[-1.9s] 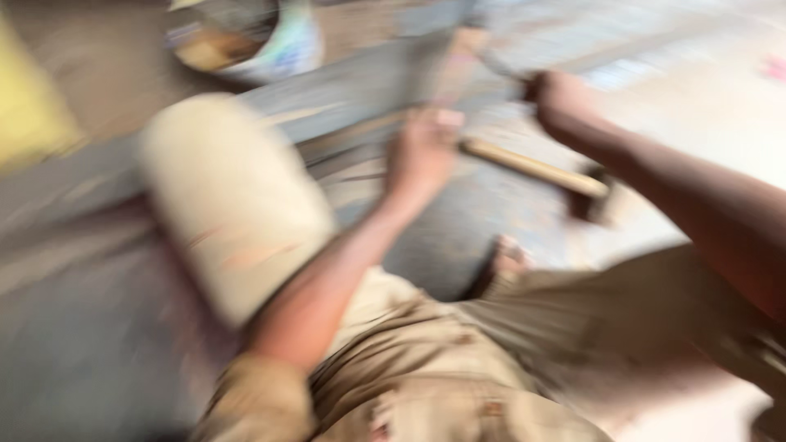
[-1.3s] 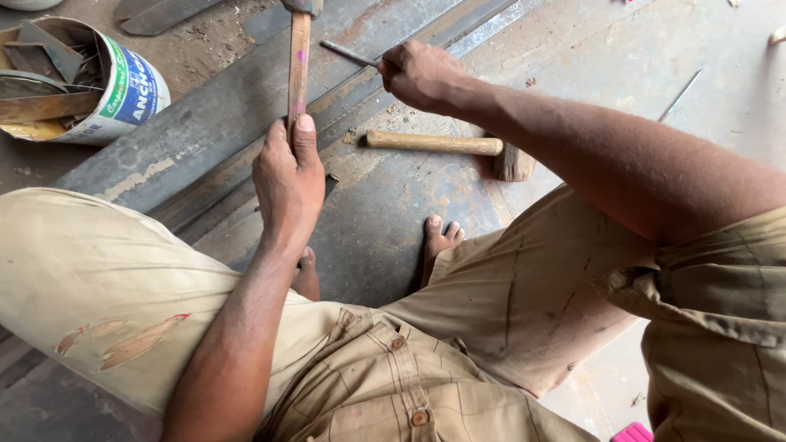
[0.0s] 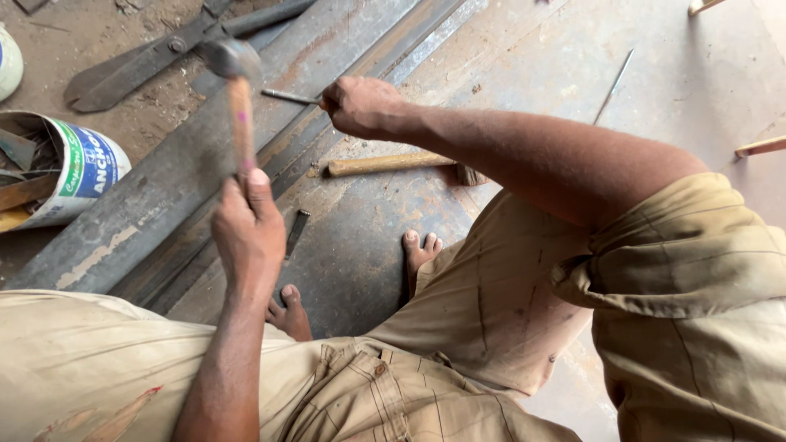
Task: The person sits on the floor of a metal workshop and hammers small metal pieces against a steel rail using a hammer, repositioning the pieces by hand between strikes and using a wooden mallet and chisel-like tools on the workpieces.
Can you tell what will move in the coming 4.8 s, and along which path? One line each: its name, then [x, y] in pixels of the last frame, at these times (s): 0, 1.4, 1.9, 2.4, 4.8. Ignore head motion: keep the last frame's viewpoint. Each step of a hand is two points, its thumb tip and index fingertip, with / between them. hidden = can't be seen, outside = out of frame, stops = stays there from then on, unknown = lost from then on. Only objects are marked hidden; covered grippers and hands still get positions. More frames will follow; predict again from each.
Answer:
steel hammer with wooden handle: [243, 133] [239, 156] [243, 165] [262, 156] [248, 172]
left hand: [259, 172]/[262, 192] [249, 169]/[259, 192] [251, 174]/[265, 193] [272, 172]/[282, 192] [261, 180]/[271, 195]

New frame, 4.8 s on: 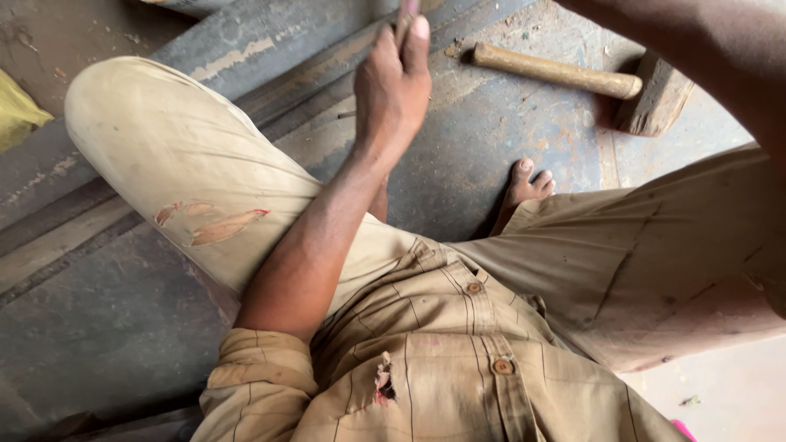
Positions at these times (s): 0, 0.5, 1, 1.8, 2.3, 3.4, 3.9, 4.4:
steel hammer with wooden handle: [407, 12] [424, 15] outside outside outside outside outside outside
left hand: [419, 27]/[416, 54] [437, 28]/[430, 43] [434, 25]/[419, 57] [423, 19]/[411, 59] [424, 30]/[414, 63] [422, 36]/[413, 71] [415, 37]/[412, 72] [429, 38]/[423, 50]

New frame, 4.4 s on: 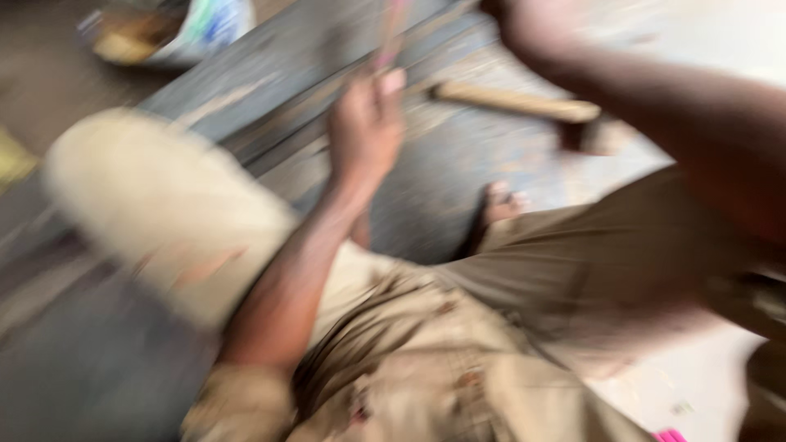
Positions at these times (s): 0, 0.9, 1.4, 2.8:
steel hammer with wooden handle: [391, 34] [380, 20] [377, 19] [376, 37]
left hand: [392, 84]/[389, 93] [385, 63]/[380, 57] [381, 61]/[372, 93] [379, 71]/[375, 103]

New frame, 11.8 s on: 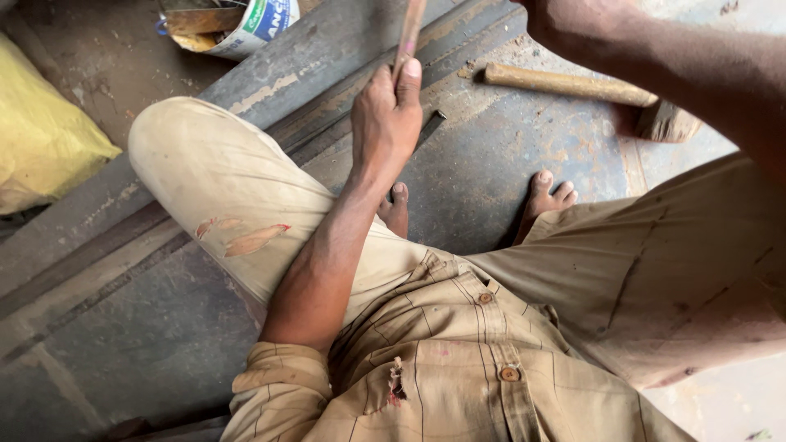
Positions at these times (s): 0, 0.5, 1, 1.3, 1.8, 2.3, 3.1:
steel hammer with wooden handle: [409, 31] [404, 32] [419, 28] [412, 28] outside [559, 118] [487, 171]
left hand: [414, 63]/[408, 89] [411, 65]/[411, 91] [421, 69]/[416, 100] [417, 54]/[434, 78] [519, 73]/[493, 87] [583, 72]/[633, 8] outside

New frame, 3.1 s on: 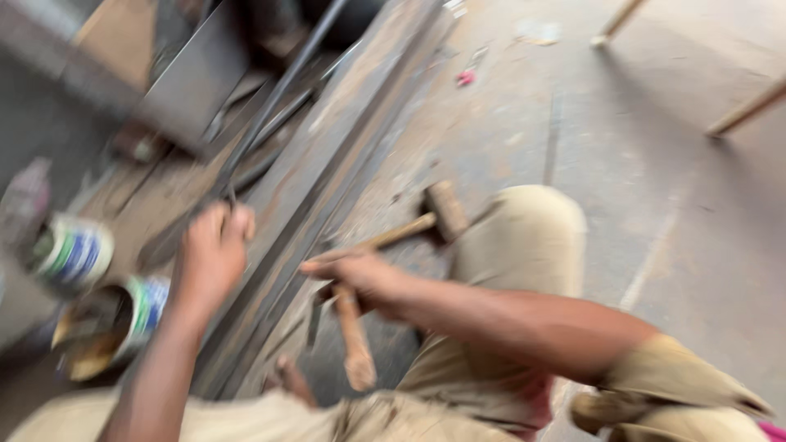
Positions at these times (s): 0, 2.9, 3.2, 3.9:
steel hammer with wooden handle: [349, 325] [307, 226] [302, 213] [317, 240]
short metal rod: [232, 196] hidden [265, 223] [260, 225]
right hand: [311, 267]/[308, 268] [322, 243]/[339, 246] [296, 234]/[319, 235] [323, 265]/[339, 247]

